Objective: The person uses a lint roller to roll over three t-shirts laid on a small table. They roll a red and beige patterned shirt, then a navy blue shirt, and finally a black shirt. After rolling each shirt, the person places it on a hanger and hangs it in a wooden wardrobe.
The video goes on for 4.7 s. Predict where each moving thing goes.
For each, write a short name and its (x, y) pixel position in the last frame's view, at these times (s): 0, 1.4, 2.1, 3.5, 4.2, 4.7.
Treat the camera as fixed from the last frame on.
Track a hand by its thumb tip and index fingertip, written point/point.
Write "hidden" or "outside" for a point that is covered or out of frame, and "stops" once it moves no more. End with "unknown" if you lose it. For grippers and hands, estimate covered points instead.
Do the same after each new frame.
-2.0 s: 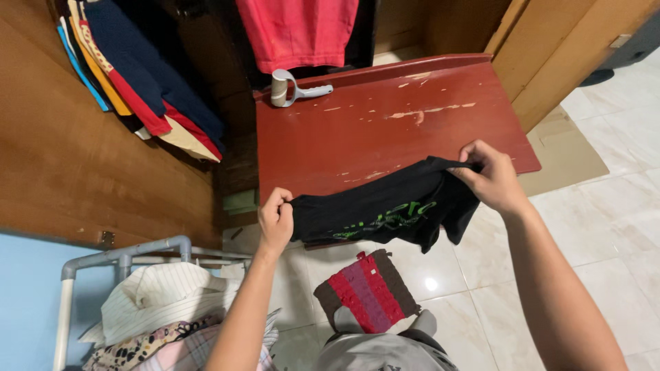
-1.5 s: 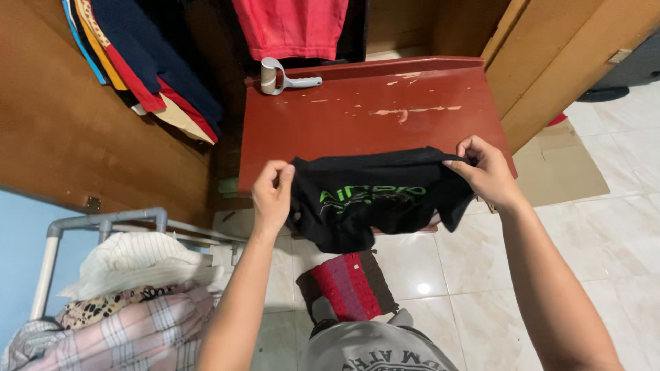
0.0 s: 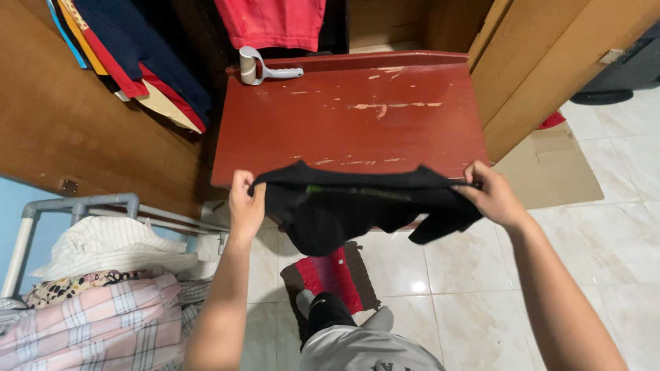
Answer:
black t-shirt with green AiMPro logo: (361, 204) (378, 140) (360, 129) (358, 126) (369, 130) (355, 123)
left hand: (262, 180)/(254, 180) (304, 92)/(308, 82) (414, 78)/(416, 61) (424, 87)/(427, 75) (486, 121)/(483, 117) (430, 98)/(430, 82)
right hand: (457, 185)/(473, 181) (443, 73)/(457, 71) (452, 72)/(463, 72) (498, 96)/(497, 86) (511, 93)/(514, 84) (487, 95)/(489, 88)

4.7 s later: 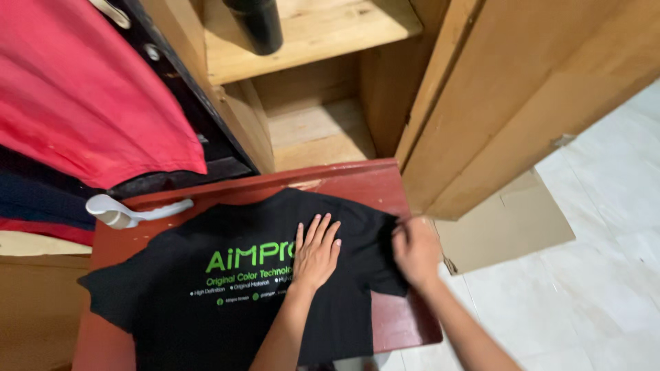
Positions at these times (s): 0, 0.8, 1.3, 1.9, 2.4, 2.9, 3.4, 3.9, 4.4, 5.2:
black t-shirt with green AiMPro logo: (253, 289) (258, 297) (250, 298) (249, 304) (252, 324) (260, 323) (257, 333) (253, 344) (244, 335) (256, 288)
left hand: (339, 241)/(337, 221) (336, 241)/(337, 215) (344, 269)/(336, 247) (297, 330)/(293, 307) outside outside outside outside/(212, 370) (220, 358)/(216, 327) (216, 245)/(212, 216)
right hand: (400, 232)/(401, 224) (349, 246)/(350, 220) (357, 269)/(357, 241) (312, 328)/(313, 298) (356, 367)/(356, 339) (376, 368)/(381, 354) (404, 363)/(400, 358) outside/(291, 355) (282, 346)/(287, 314) (303, 230)/(305, 203)

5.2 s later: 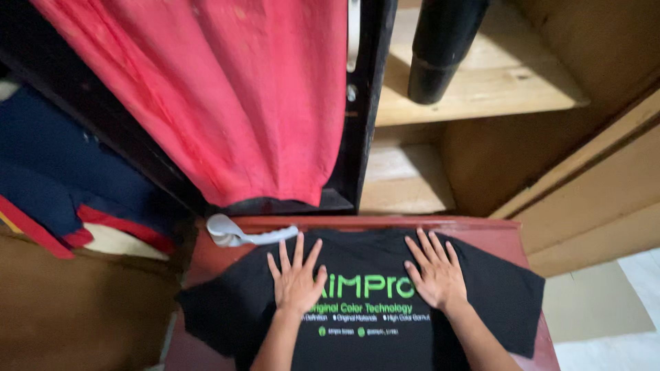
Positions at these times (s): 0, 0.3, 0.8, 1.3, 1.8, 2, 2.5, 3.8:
black t-shirt with green AiMPro logo: (361, 317) (370, 296) (383, 310) (386, 336) (383, 350) (386, 352) (362, 361) (386, 362)
left hand: (322, 269)/(319, 240) (358, 258)/(354, 235) (277, 284)/(271, 265) (235, 301)/(228, 298) (233, 312)/(221, 297) (220, 318)/(212, 329) (224, 360)/(182, 334) (238, 336)/(237, 307)
right hand: (408, 264)/(408, 235) (385, 256)/(385, 230) (367, 277)/(367, 252) (290, 287)/(290, 259) (249, 315)/(250, 285) (253, 318)/(255, 289) (213, 344)/(201, 317) (353, 343)/(356, 312)

